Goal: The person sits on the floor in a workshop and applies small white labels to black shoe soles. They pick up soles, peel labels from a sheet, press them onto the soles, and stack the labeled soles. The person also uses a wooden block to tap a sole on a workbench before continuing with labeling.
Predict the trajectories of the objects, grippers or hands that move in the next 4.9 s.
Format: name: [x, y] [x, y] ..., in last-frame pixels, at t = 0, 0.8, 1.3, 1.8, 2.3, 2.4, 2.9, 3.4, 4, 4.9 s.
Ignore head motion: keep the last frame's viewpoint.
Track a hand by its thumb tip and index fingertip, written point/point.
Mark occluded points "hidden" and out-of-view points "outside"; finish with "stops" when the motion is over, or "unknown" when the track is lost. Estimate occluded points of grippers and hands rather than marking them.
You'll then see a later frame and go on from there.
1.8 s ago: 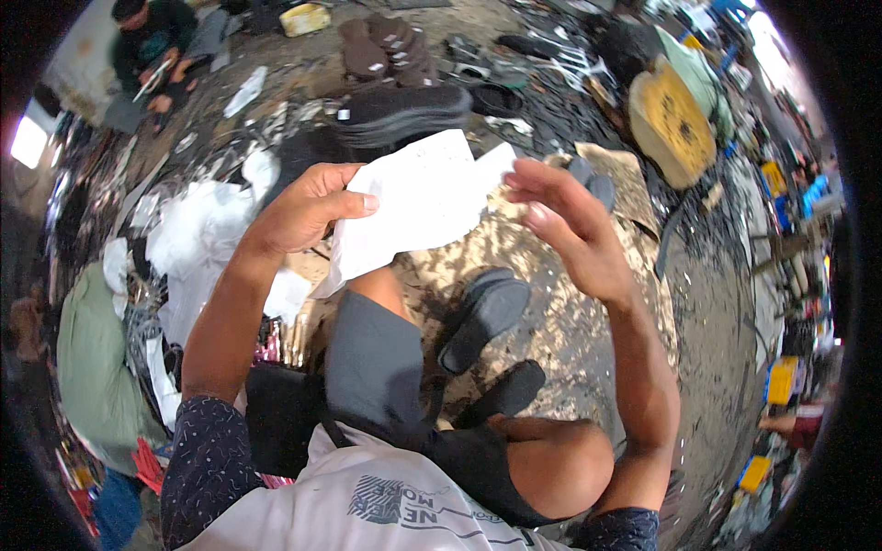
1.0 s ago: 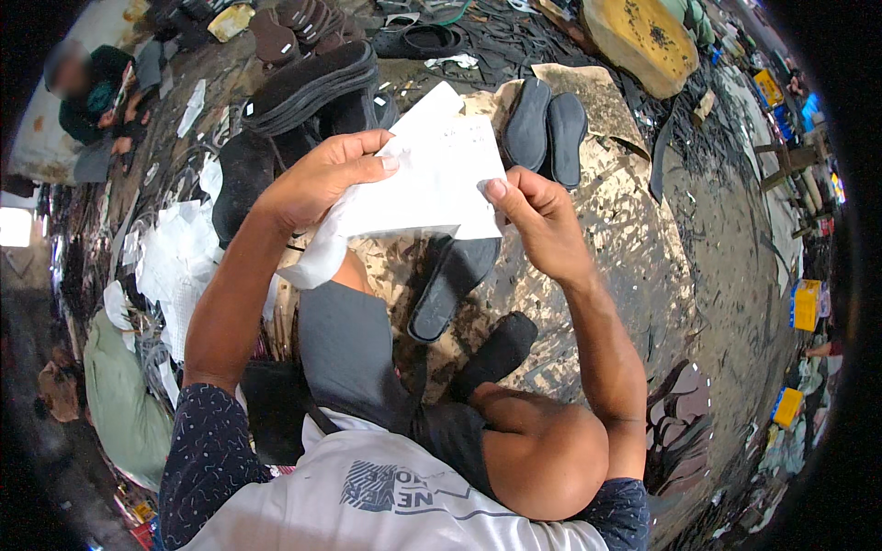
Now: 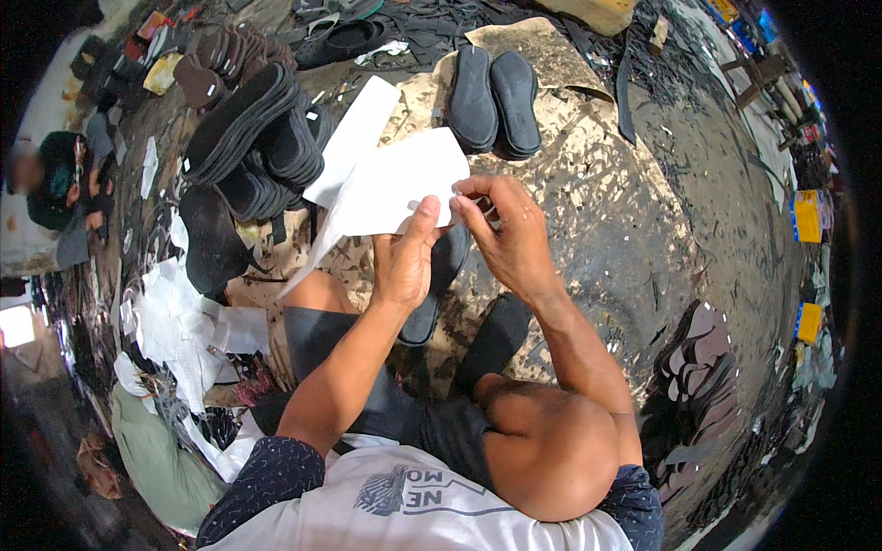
white label backing sheet: [390, 189] [374, 202] [371, 227] [376, 205] [373, 202] [375, 204] [385, 209] [414, 294] [418, 296] [409, 314]
small white label: hidden hidden hidden hidden hidden hidden hidden [466, 221] [443, 225] [520, 200]
left hand: [431, 201]/[421, 176] [434, 202]/[427, 188] [442, 208]/[434, 192] [435, 202]/[418, 184] [418, 208]/[410, 188] [426, 219]/[422, 202] [421, 220]/[425, 199] [446, 316]/[418, 259] [447, 311]/[439, 277] [443, 325]/[435, 296]
right hand: [462, 204]/[468, 191] [458, 197]/[465, 189] [449, 194]/[455, 189] [452, 203]/[458, 163] [463, 206]/[475, 162] [457, 221]/[461, 191] [454, 233]/[446, 215] [472, 223]/[478, 232] [453, 228]/[466, 234] [450, 218]/[465, 199]

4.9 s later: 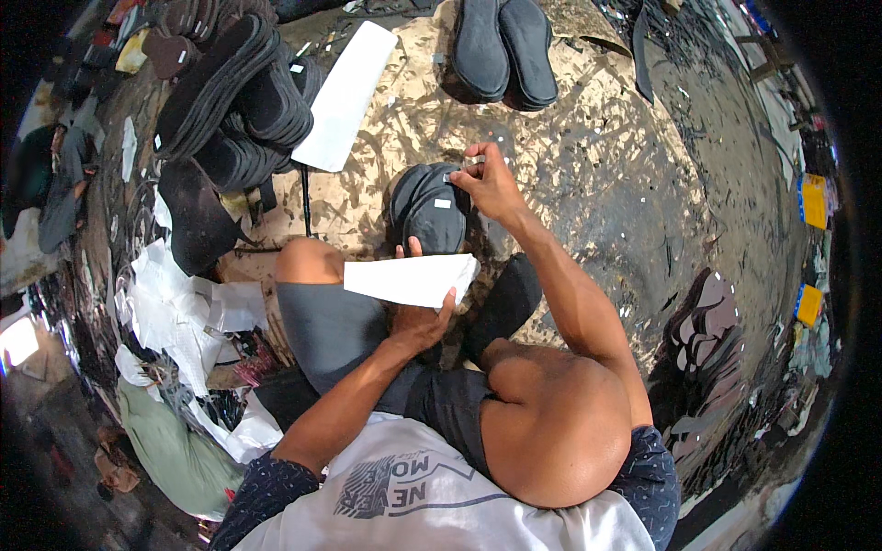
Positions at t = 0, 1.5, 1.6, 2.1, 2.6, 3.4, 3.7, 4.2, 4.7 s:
white label backing sheet: [413, 280] [352, 190] [341, 196] [357, 174] [333, 234] [159, 291] hidden hidden hidden
stack of black soles: [411, 200] [411, 200] [411, 200] [411, 200] [411, 200] [411, 200] [411, 200] [411, 200] [424, 226]
small white label: hidden hidden hidden [433, 157] [427, 155] [441, 160] [419, 175] [397, 185] [423, 177]
left hand: [451, 291]/[441, 259] [361, 190]/[378, 169] [365, 191]/[378, 172] [362, 178]/[383, 157] [422, 192]/[418, 173] [199, 277]/[226, 246] [425, 217]/[411, 179] [396, 190]/[402, 183] [445, 248]/[402, 207]
right hand: [453, 174]/[469, 153] [423, 183]/[431, 170] [422, 181]/[430, 171] [444, 157]/[434, 164] [433, 157]/[427, 163] [450, 159]/[443, 159] [425, 180]/[425, 177] [421, 177]/[415, 172] [429, 176]/[439, 186]

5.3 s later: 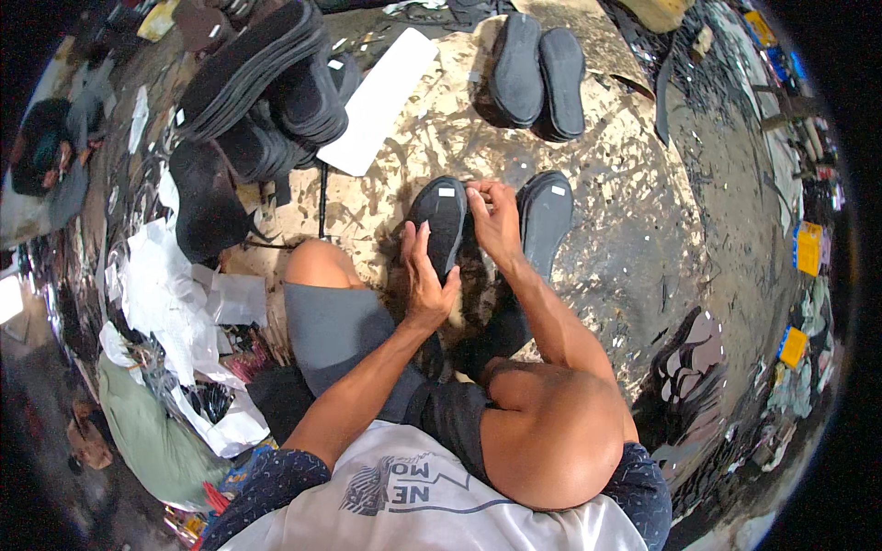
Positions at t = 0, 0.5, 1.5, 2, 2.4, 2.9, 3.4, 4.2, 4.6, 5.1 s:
stack of black soles: [543, 227] [536, 241] [540, 229] [534, 243] [498, 205] [525, 242] [293, 154] [281, 102] stops
stack of black soles: [440, 231] [455, 245] [450, 228] [535, 221] [484, 191] [510, 222] [276, 127] [261, 87] stops
stack of black soles: [562, 81] [562, 81] [562, 81] [562, 81] [562, 81] [562, 81] [562, 81] [562, 80] [560, 91] [555, 154]
small white label: [446, 193] [458, 203] [460, 188] [556, 181] [530, 160] [473, 122] [365, 68] [319, 31] stops
left hand: [452, 267]/[423, 225] [410, 210]/[449, 197] [466, 273]/[456, 228] [534, 237]/[498, 212] [472, 228]/[478, 170] [496, 269]/[491, 179] [228, 168]/[237, 144] [178, 191]/[162, 183] [329, 194]/[333, 190] [342, 172]/[345, 172]
right hand: [469, 193]/[472, 186] [543, 185]/[559, 166] [477, 196]/[495, 180] [547, 218]/[568, 209] [582, 191]/[582, 172] [537, 245]/[553, 167] [561, 180]/[570, 142] [555, 84]/[574, 94] [555, 94]/[559, 101] [553, 160]/[569, 153]

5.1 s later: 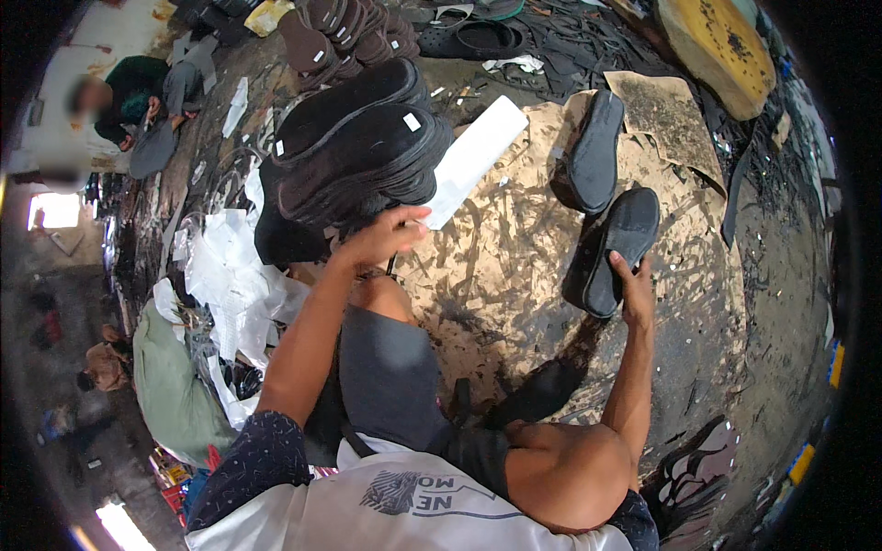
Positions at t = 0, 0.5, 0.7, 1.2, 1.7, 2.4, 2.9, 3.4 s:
long white label sheet: [469, 160] [469, 160] [478, 158] [482, 216] [633, 282] [609, 299] [608, 290] [581, 309]
stack of black soles: [620, 251] [599, 278] [554, 305] [573, 350] stops
left hand: [424, 223]/[428, 220] [422, 170]/[433, 189] [423, 195]/[425, 200] [490, 240]/[496, 229] [551, 311]/[558, 298] [559, 302]/[558, 297] [563, 307]/[568, 292] [543, 320]/[541, 317]
right hand: [619, 253]/[638, 246] [592, 282]/[616, 273] [538, 311]/[580, 297] [576, 285]/[563, 278] [659, 323]/[662, 313] [580, 324]/[586, 315] [580, 324]/[592, 315] [602, 286]/[625, 267]

